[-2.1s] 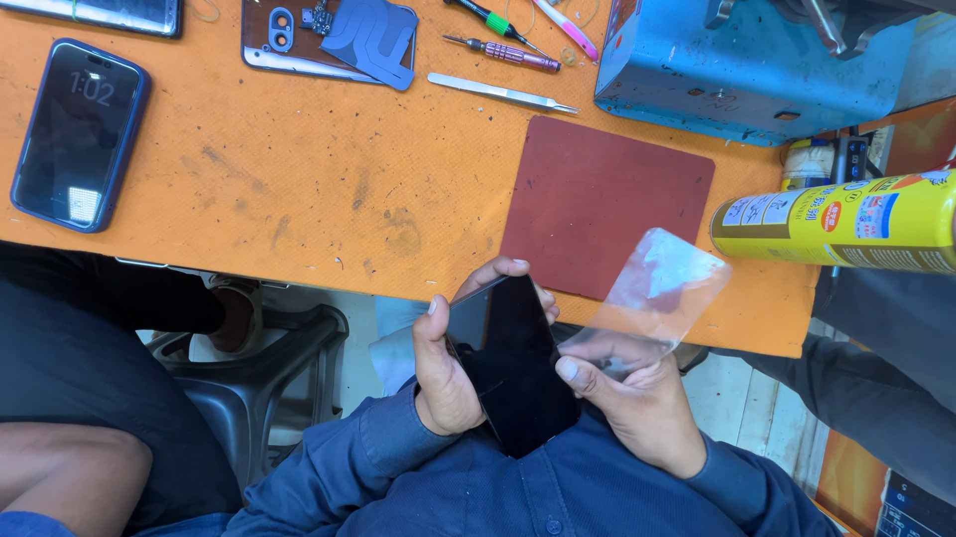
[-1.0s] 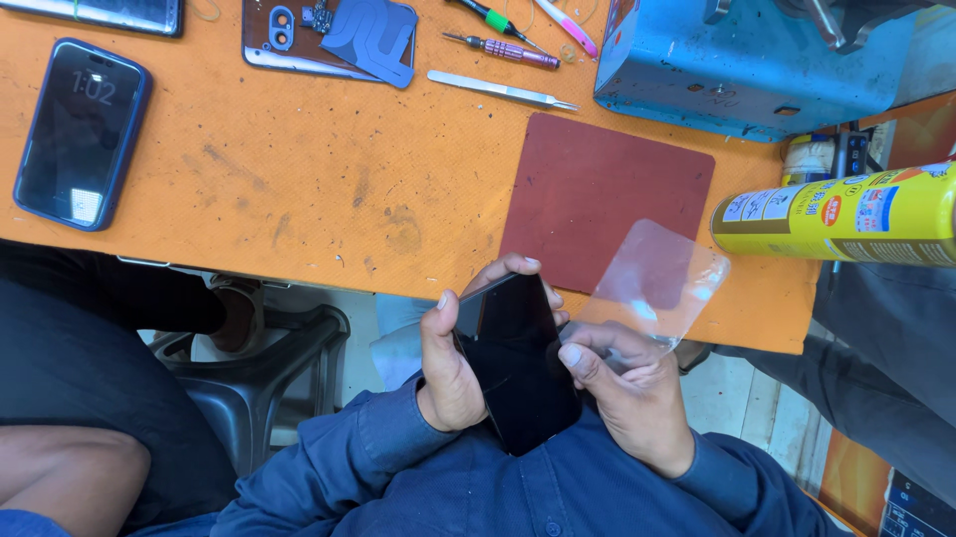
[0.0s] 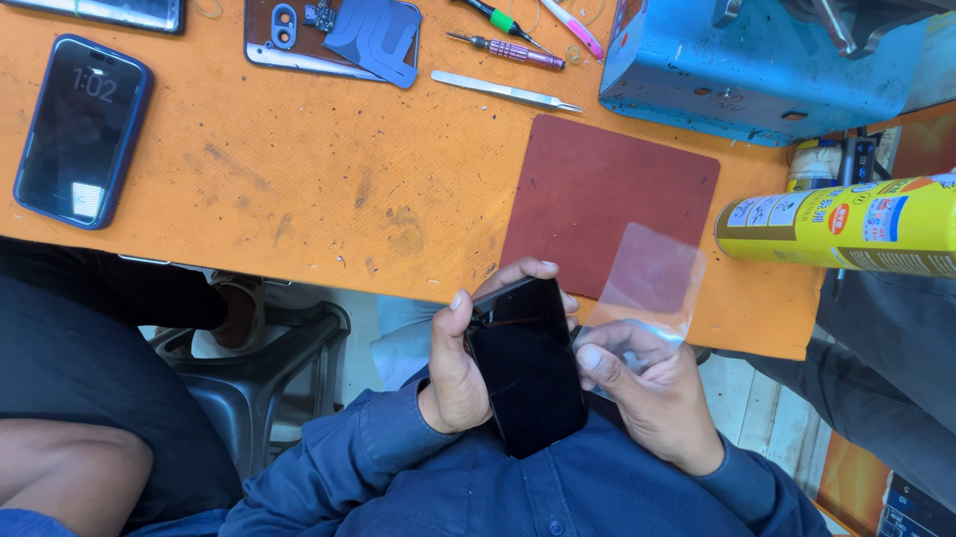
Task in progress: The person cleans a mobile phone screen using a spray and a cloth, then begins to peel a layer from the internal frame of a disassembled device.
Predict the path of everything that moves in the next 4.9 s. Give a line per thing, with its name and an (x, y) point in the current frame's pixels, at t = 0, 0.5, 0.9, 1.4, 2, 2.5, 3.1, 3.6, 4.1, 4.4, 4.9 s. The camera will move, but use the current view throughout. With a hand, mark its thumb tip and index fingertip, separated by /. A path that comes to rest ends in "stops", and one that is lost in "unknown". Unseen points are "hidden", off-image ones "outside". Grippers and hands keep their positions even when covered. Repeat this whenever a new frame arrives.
black smartphone: (526, 367) (521, 369) (516, 368) (513, 368) (504, 344) (488, 325) (494, 318) (492, 318) (494, 329) (499, 331) (515, 330)
clear plastic sheet: (647, 298) (653, 308) (638, 282) (609, 286) (575, 262) (563, 229) (574, 223) (573, 227) (562, 243) (574, 248) (585, 246)
yellow spray can: (847, 225) (847, 225) (847, 225) (847, 225) (847, 225) (848, 289) (672, 378) (716, 376) (883, 234) (872, 219) (867, 226)
left hand: (451, 289)/(545, 273) (451, 292)/(545, 277) (442, 292)/(535, 275) (438, 286)/(528, 271) (412, 264)/(525, 250) (381, 254)/(507, 216) (383, 245)/(519, 198) (385, 238)/(516, 203) (397, 249)/(517, 224) (405, 252)/(527, 223) (434, 243)/(543, 231)
right hand: (591, 356)/(583, 350) (575, 358)/(572, 357) (567, 340)/(563, 340) (561, 343)/(560, 352) (852, 284)/outside (810, 302)/outside (637, 410)/(678, 342) (686, 396)/(784, 338) (846, 256)/outside (846, 237)/outside (608, 300)/(611, 263)

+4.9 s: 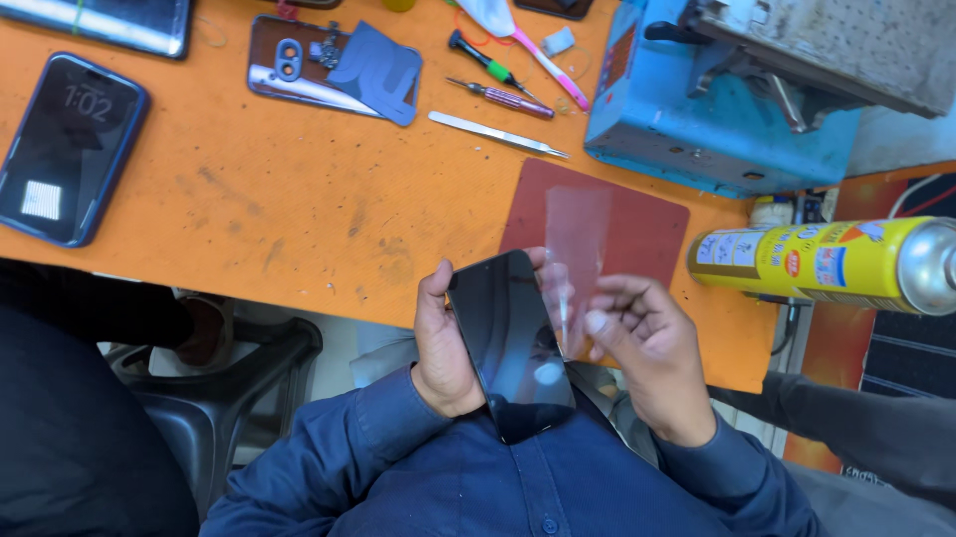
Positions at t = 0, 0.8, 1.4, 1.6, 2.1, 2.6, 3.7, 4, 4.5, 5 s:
black smartphone: (511, 346) (508, 352) (517, 364) (520, 367) (516, 372) stops
clear plastic sheet: (575, 272) (601, 280) (613, 303) (623, 296) (619, 301) (626, 316) (649, 311) (639, 313) (644, 327) (648, 343)
left hand: (439, 260)/(539, 254) (441, 267)/(525, 251) (456, 280)/(533, 268) (458, 284)/(533, 270) (442, 291)/(522, 276) (441, 294)/(523, 276) (440, 298)/(521, 277) (434, 297)/(518, 274) (424, 299)/(510, 276) (426, 305)/(510, 278)
right hand: (596, 322)/(599, 289) (562, 342)/(563, 346) (566, 352)/(562, 351) (571, 350)/(566, 347) (564, 362)/(562, 359) (565, 377)/(565, 375) (564, 369)/(562, 364) (573, 366)/(561, 361) (569, 372)/(559, 368) (566, 377)/(559, 371)

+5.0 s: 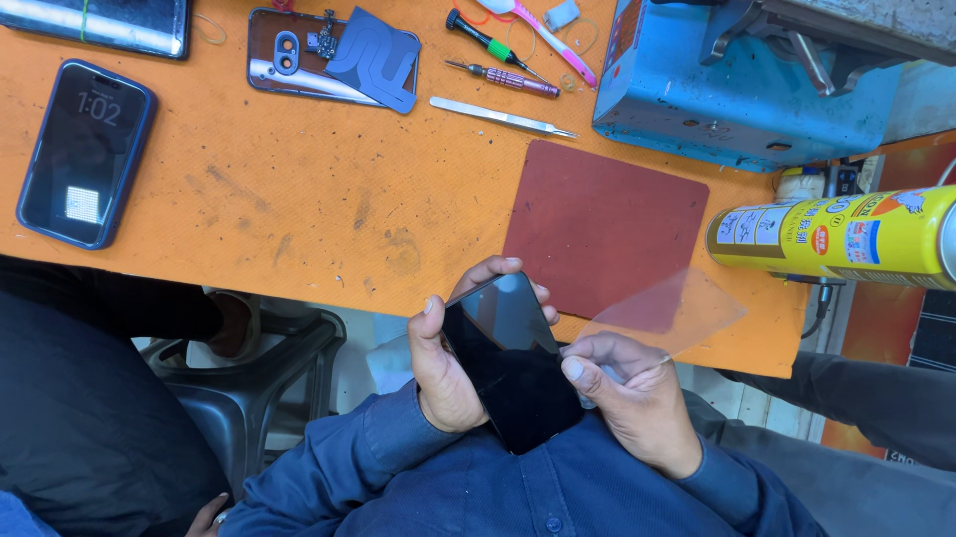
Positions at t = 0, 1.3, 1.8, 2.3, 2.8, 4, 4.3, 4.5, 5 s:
black smartphone: (512, 362) (520, 362) (521, 362) (522, 366) (526, 369) (517, 378) stops
clear plastic sheet: (659, 328) (633, 289) (653, 294) (655, 308) (642, 300) (619, 301) (613, 289) (617, 294) (618, 299)
left hand: (422, 298)/(510, 267) (440, 291)/(527, 268) (441, 285)/(530, 264) (442, 290)/(528, 270) (463, 287)/(537, 274) (453, 300)/(524, 282) (448, 302)/(525, 282) (444, 302)/(525, 280) (443, 303)/(523, 288)
right hand: (573, 365)/(566, 359) (570, 353)/(566, 356) (572, 354)/(567, 353) (577, 361)/(571, 358) (577, 344)/(570, 331) (561, 351)/(562, 364) (565, 342)/(560, 343) (580, 350)/(568, 348) (570, 359)/(565, 359)

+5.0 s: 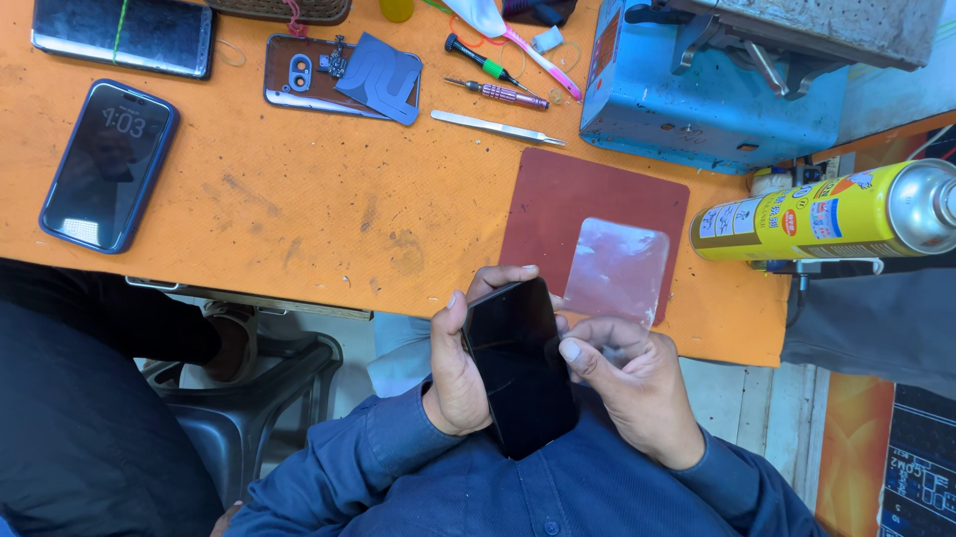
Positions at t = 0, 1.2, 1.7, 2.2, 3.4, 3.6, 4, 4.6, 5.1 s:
black smartphone: (520, 367) (520, 367) (520, 366) (521, 359) (514, 352) (509, 349) (513, 333) (527, 339) (532, 351)
clear plastic sheet: (614, 289) (617, 301) (620, 311) (611, 296) (574, 271) (567, 262) (581, 247) (593, 255) (593, 276)
yellow spray can: (825, 218) (825, 218) (825, 218) (825, 218) (881, 214) (854, 203) (679, 385) (682, 393) (849, 268)
left hand: (450, 289)/(525, 276) (456, 293)/(528, 278) (450, 296)/(521, 279) (455, 289)/(525, 273) (429, 280)/(532, 263) (416, 278)/(523, 255) (421, 263)/(534, 230) (435, 262)/(544, 244) (452, 268)/(550, 266)
right hand: (571, 348)/(566, 349) (564, 345)/(559, 340) (567, 360)/(566, 361) (568, 330)/(562, 322) (800, 222)/outside (808, 210)/outside (641, 414)/(681, 332) (645, 417)/(698, 347) (824, 280)/outside

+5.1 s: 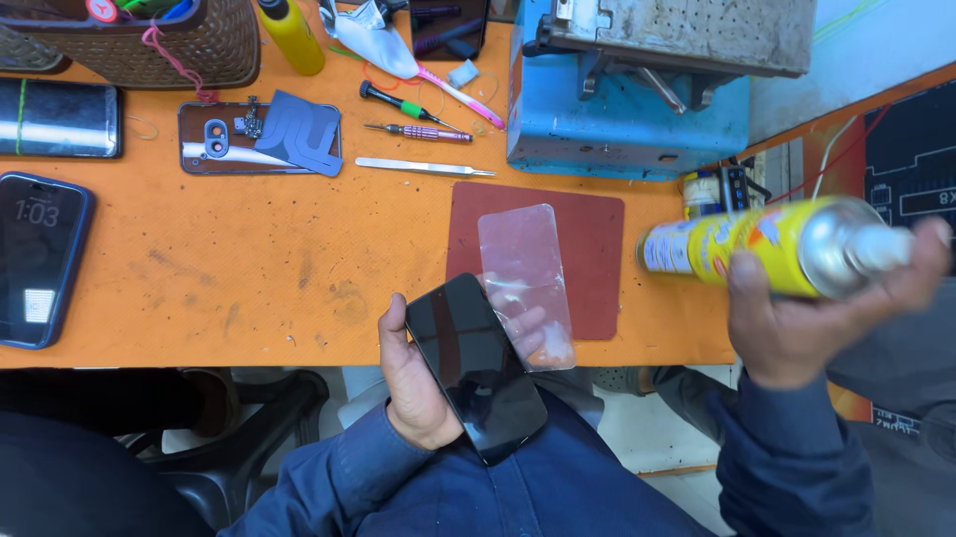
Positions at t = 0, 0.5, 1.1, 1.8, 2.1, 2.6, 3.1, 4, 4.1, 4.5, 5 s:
black smartphone: (475, 368) (479, 365) (480, 368) (484, 374) (486, 375) (491, 379) (491, 379) (490, 381) (487, 386) (485, 387) (489, 400)
clear plastic sheet: (526, 288) (539, 290) (555, 297) (575, 300) (560, 333) (549, 350) (550, 359) (552, 347) (551, 360) (552, 363) (548, 385)
yellow spray can: (766, 249) (740, 224) stops
left hand: (387, 297)/(484, 283) (398, 297)/(492, 284) (414, 290)/(489, 271) (420, 294)/(491, 279) (428, 295)/(494, 282) (429, 300)/(497, 288) (428, 304)/(497, 291) (426, 305)/(496, 292) (421, 309)/(496, 295) (421, 311)/(492, 296) (426, 323)/(497, 307)
right hand: (741, 265)/(917, 243) (568, 345)/(560, 338) (535, 348)/(541, 368) (541, 356)/(550, 385) (541, 360)/(530, 337) (538, 358)/(528, 346) (544, 364)/(552, 385) (545, 359)/(538, 366) (542, 361)/(543, 380) (540, 360)/(538, 371) (541, 377)/(528, 363)

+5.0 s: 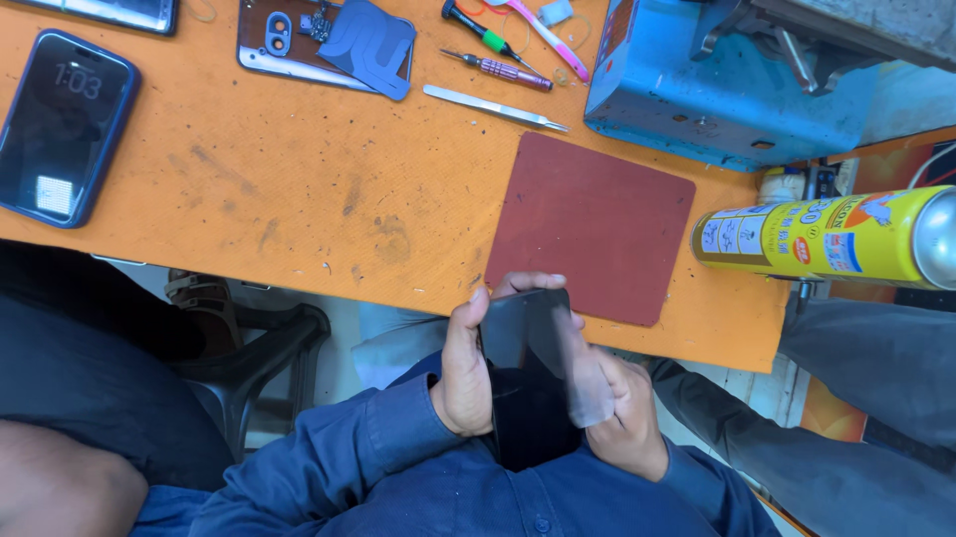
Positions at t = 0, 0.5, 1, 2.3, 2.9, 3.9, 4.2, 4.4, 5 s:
clear plastic sheet: (583, 370) (582, 372) (594, 353) (591, 352) (594, 349) (585, 361) (596, 345) (592, 347) (593, 329)
right hand: (578, 360)/(563, 343) (582, 364)/(566, 323) (581, 349)/(570, 328) (583, 350)/(565, 337) (579, 347)/(562, 338) (577, 354)/(565, 311) (587, 340)/(559, 328) (580, 345)/(560, 319) (584, 341)/(564, 330)

